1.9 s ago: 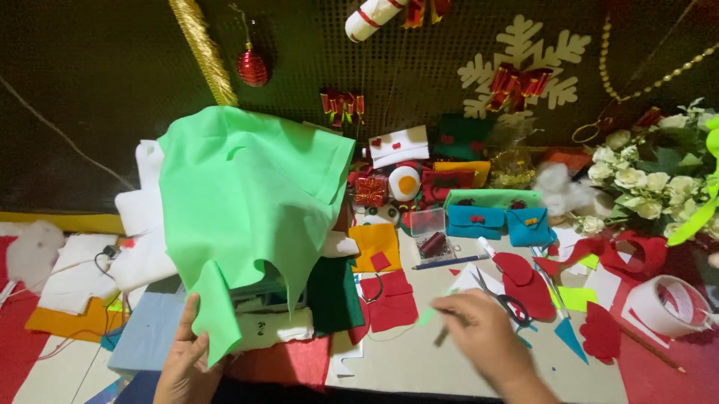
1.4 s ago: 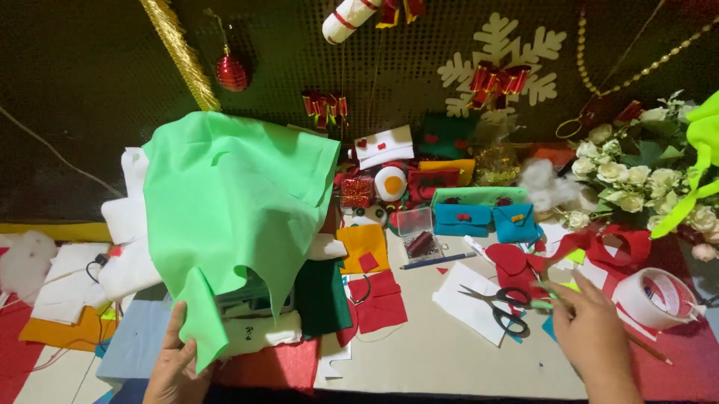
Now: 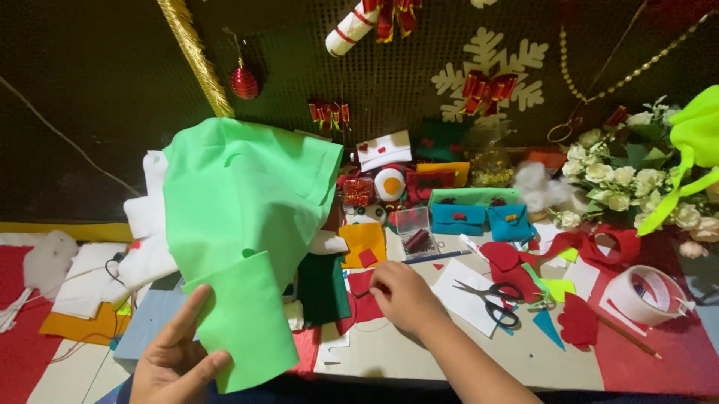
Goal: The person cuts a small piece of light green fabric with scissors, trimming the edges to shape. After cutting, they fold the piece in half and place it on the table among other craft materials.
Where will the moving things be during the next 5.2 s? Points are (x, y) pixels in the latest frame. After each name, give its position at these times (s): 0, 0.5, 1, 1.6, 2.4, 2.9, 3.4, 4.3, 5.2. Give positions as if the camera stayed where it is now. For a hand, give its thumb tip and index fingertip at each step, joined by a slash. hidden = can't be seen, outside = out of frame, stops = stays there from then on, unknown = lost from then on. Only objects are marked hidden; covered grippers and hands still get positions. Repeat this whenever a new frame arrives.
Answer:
small light green fabric rectangle: (245, 322) (268, 324) (269, 323) (268, 322) (270, 320) (283, 325) (437, 322) (462, 305) (433, 320)
needle with dark red thread: (364, 293) (362, 294) (374, 268) (380, 241) (464, 242) (516, 276) hidden hidden hidden
left hand: (229, 358)/(206, 290) (250, 353)/(233, 291) (252, 350)/(235, 290) (249, 349)/(232, 290) (254, 347)/(239, 289) (267, 347)/(256, 289) (421, 347)/(428, 278) (447, 324)/(427, 256) (410, 307)/(392, 287)
right hand: (374, 289)/(368, 290) (365, 293)/(364, 293) (379, 273)/(365, 260) (389, 259)/(377, 237) (440, 228)/(444, 216) (516, 275)/(522, 279) (515, 296)/(511, 251) (475, 337)/(481, 267) (457, 308)/(470, 272)

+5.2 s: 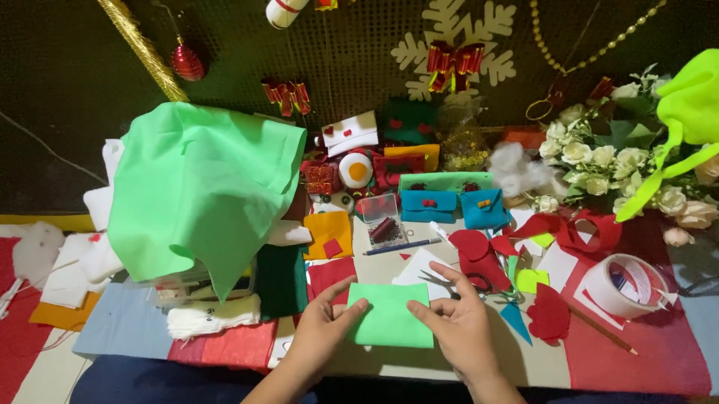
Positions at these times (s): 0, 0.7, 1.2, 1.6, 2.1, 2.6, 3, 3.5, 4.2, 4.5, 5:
left hand: (364, 302)/(352, 279) (365, 306)/(354, 273) (366, 308)/(357, 272) (366, 303)/(368, 313) (370, 313)/(370, 298) (366, 305)/(372, 300) (370, 309)/(373, 291) (377, 320)/(385, 301) (378, 320)/(386, 310) (375, 321)/(380, 316) (372, 314)/(387, 313)
right hand: (412, 303)/(432, 263) (411, 305)/(441, 255) (414, 311)/(441, 256) (417, 304)/(438, 260) (417, 307)/(441, 258) (409, 307)/(425, 270) (410, 315)/(434, 261) stops

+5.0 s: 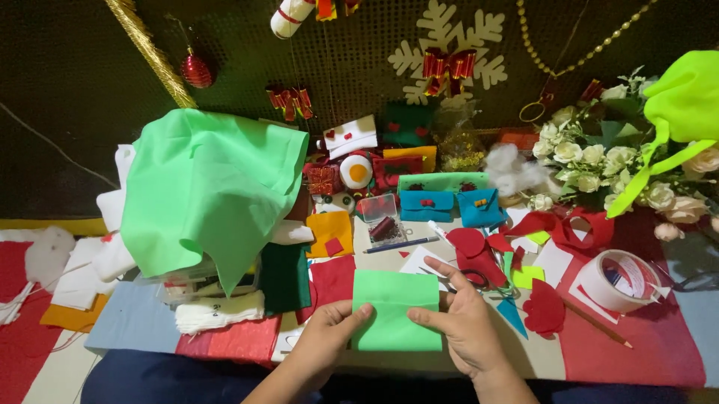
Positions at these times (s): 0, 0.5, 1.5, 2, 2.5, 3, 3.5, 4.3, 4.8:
small light green fabric rectangle: (395, 311) (395, 324) (387, 314) (396, 308) (394, 302) (395, 300) (381, 299) (384, 304) (385, 303)
left hand: (371, 308)/(386, 308) (359, 305)/(373, 299) (363, 297)/(367, 290) (360, 307)/(374, 297) (376, 322)/(384, 297) (375, 327)/(380, 305) (402, 350)/(395, 273) (391, 331)/(410, 295) (382, 353)/(411, 294)
right hand: (409, 312)/(426, 259) (420, 307)/(413, 292) (410, 310)/(434, 287) (429, 299)/(413, 289) (422, 309)/(414, 286) (421, 306)/(423, 284) (401, 320)/(411, 295) (394, 340)/(387, 338) (395, 337)/(386, 336)

